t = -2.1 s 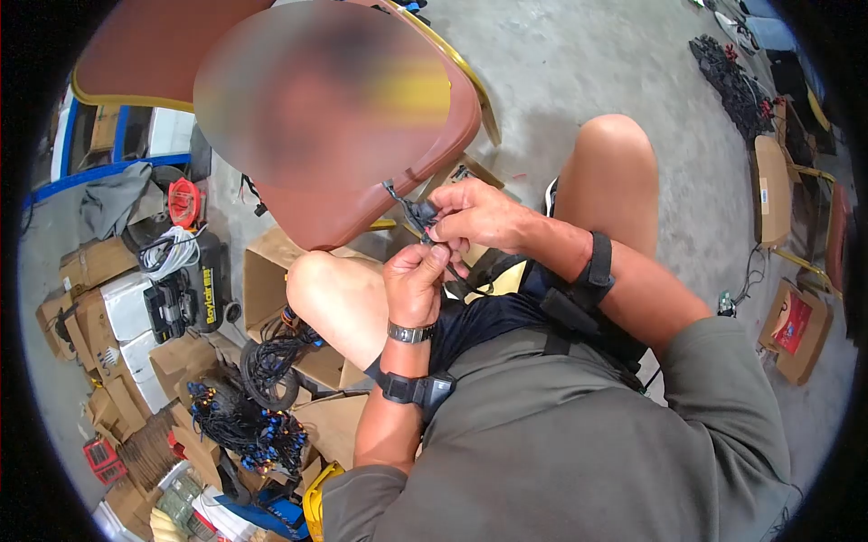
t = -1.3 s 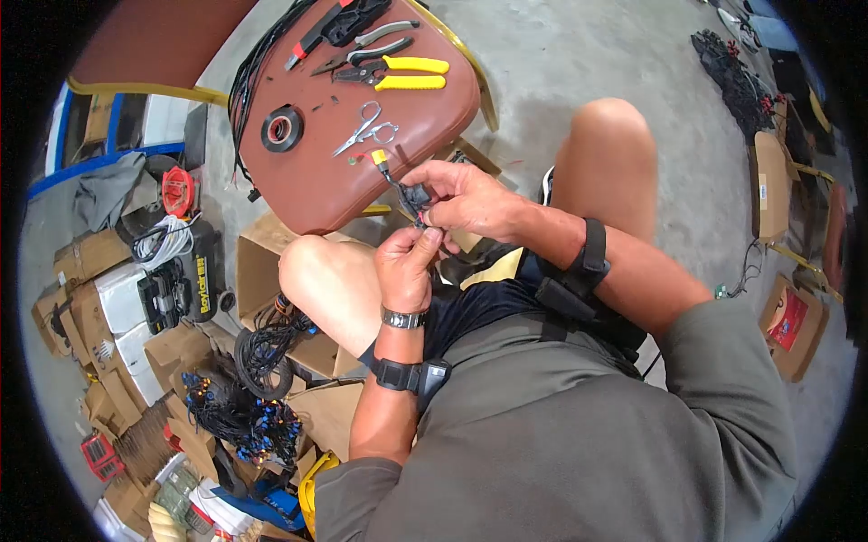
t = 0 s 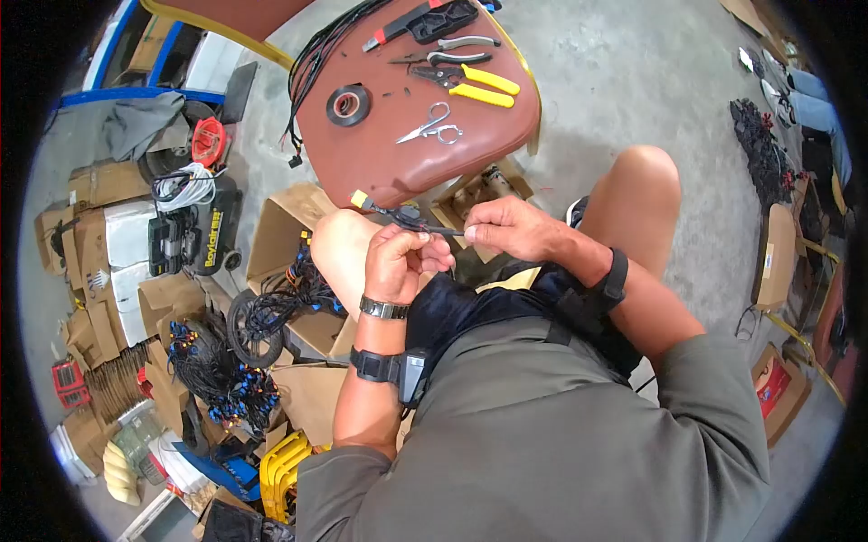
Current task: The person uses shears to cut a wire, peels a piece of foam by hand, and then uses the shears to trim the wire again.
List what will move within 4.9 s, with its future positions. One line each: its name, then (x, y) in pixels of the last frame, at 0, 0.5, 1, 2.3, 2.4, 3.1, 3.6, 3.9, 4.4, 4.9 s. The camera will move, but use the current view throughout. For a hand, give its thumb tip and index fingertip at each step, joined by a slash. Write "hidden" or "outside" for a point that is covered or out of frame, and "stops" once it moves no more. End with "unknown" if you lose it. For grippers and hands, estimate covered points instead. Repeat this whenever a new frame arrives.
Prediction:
black wiring harness with yellow connector: (407, 217) (430, 209) (441, 207) (445, 205) (446, 204) (450, 233) (456, 240) (464, 246) stops
left hand: (419, 238)/(429, 234) (443, 234)/(449, 234) (456, 231)/(458, 237) (448, 224)/(455, 225) (447, 226)/(455, 224) (435, 207)/(440, 207) (435, 220)/(450, 220) (449, 220)/(464, 231) (453, 209)/(468, 234) (438, 199)/(458, 233)
right hand: (469, 235)/(472, 246) (484, 241)/(485, 254) (493, 241)/(494, 252) (481, 240)/(487, 253) (483, 245)/(490, 258) (489, 235)/(499, 221) (489, 231)/(477, 227) (488, 236)/(484, 236) stops

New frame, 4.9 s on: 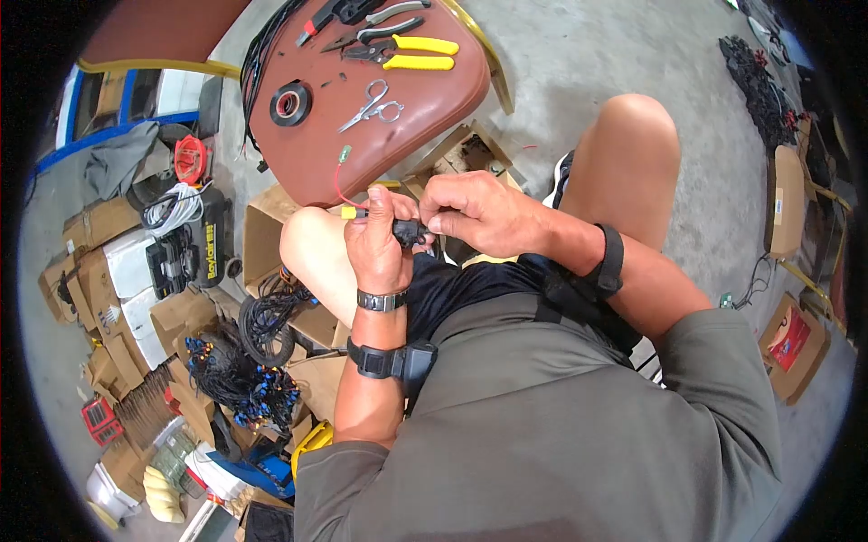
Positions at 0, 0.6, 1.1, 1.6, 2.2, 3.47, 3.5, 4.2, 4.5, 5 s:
black wiring harness with yellow connector: (408, 232) (403, 235) (406, 232) (430, 250) (487, 273) (425, 251) (428, 252) (435, 242) (419, 237) (407, 233)
left hand: (370, 188)/(402, 219) (370, 182)/(395, 218) (389, 199)/(399, 219) (466, 250)/(440, 236) (486, 281)/(472, 241) (414, 235)/(419, 233) (416, 234)/(420, 233) (438, 216)/(427, 251) (406, 195)/(413, 236) (399, 192)/(411, 233)
right hand: (436, 224)/(433, 221) (447, 253)/(444, 248) (428, 220)/(455, 236) (449, 236)/(456, 248) (473, 251)/(478, 258) (446, 272)/(451, 277) (445, 270)/(451, 275) (449, 251)/(457, 249) (436, 247)/(439, 240) (430, 243)/(434, 243)

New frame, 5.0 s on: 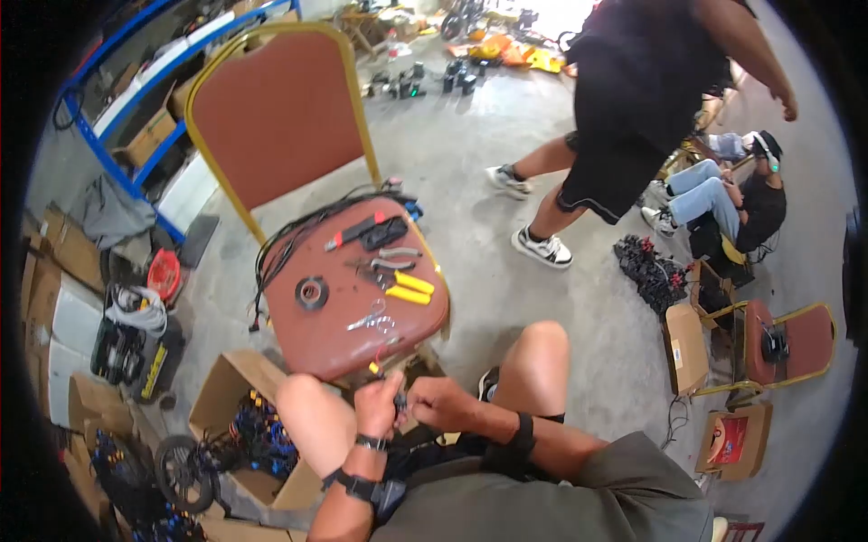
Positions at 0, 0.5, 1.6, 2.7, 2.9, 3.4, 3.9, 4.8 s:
left hand: (397, 373)/(401, 400) (382, 371)/(389, 392) (419, 392)/(416, 400) (402, 381)/(405, 387) (397, 373)/(405, 392) (378, 370)/(394, 398) stops
right hand: (414, 406)/(417, 406) (422, 421)/(424, 416) (419, 408)/(420, 419) (410, 402)/(413, 420) (410, 402)/(417, 417) (411, 415)/(424, 431) stops

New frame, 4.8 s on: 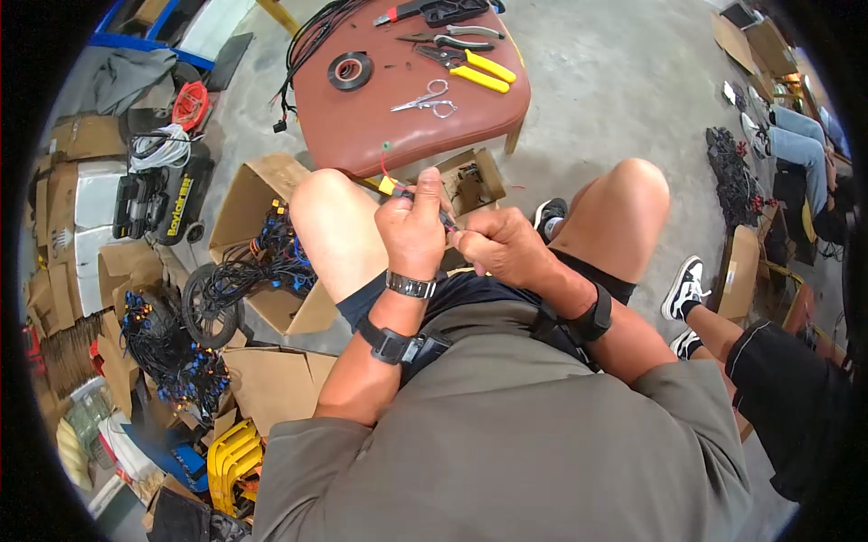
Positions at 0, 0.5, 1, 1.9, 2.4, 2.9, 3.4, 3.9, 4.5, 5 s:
black wiring harness with yellow connector: (445, 220) (439, 223) (443, 222) (432, 201) (413, 190) (435, 211) (435, 207) (441, 197) (433, 167) (438, 182)
left hand: (429, 169)/(442, 209) (419, 171)/(435, 209) (426, 172)/(437, 212) (467, 186)/(454, 194) (441, 178)/(431, 189) (441, 180)/(431, 188) (443, 174)/(431, 187) (446, 167)/(432, 181) (460, 205)/(450, 191) (467, 210)/(455, 209)
right hand: (457, 237)/(478, 260) (458, 248)/(481, 265) (460, 249)/(480, 261) (467, 216)/(474, 241) (445, 229)/(458, 246) (447, 242)/(459, 245) (453, 234)/(474, 243) (464, 225)/(468, 207) (462, 214)/(469, 225) (471, 227)/(474, 229)

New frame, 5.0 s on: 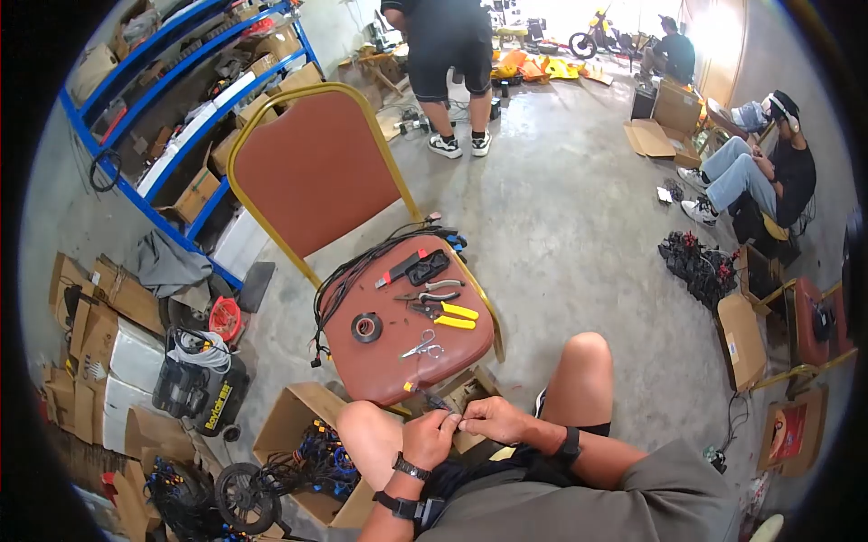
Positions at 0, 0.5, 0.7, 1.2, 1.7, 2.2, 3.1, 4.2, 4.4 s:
black wiring harness with yellow connector: (437, 402) (433, 416) (439, 419) (434, 422) (437, 416) (462, 444) (466, 444) (472, 478) (473, 453)
left hand: (457, 416)/(451, 417) (465, 425)/(454, 433) (467, 427)/(458, 436) (467, 435)/(457, 443) (468, 426)/(464, 432) (469, 438)/(467, 446) (486, 451)/(479, 448) (479, 486)/(477, 484) (471, 461)/(472, 468)
right hand: (464, 426)/(468, 428) (473, 430)/(473, 428) (475, 431)/(477, 430) (476, 435)/(478, 436) (478, 421)/(477, 420) (479, 421)/(479, 412) (478, 444)/(490, 441) (494, 476)/(511, 471) (485, 460)/(499, 453)

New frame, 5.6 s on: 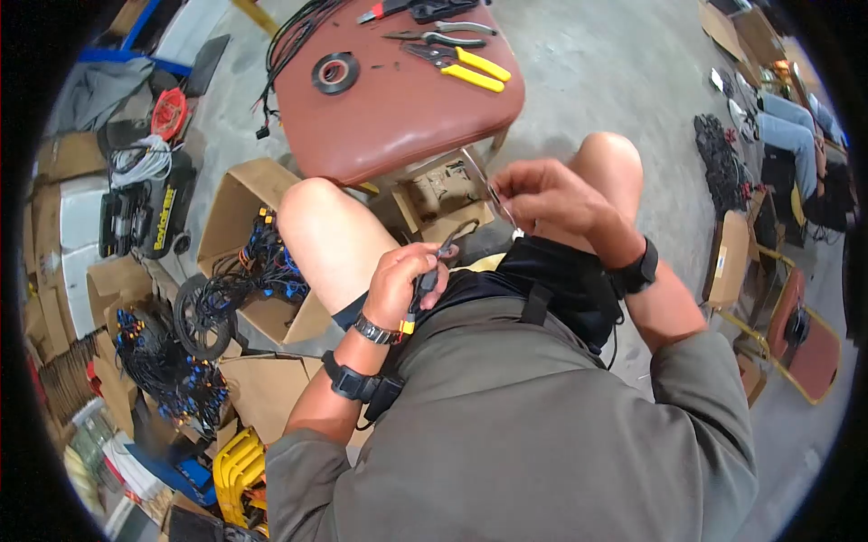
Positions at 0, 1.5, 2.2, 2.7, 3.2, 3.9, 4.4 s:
black wiring harness with yellow connector: (427, 279) (499, 263) (489, 254) (479, 255) (475, 255) (486, 257) (463, 246)
small silver shears: (491, 194) (526, 261) (525, 262) (526, 253) (524, 254) (448, 129) (419, 108)
left hand: (431, 260)/(454, 253) (506, 249)/(505, 226) (500, 256)/(497, 232) (484, 238)/(496, 231) (473, 235)/(490, 230) (482, 260)/(489, 246) (455, 236)/(472, 222)
right hand: (508, 211)/(489, 200) (538, 272)/(521, 274) (534, 270)/(521, 276) (535, 265)/(522, 266) (532, 267)/(517, 265) (470, 139)/(463, 125) (489, 196)/(473, 181)

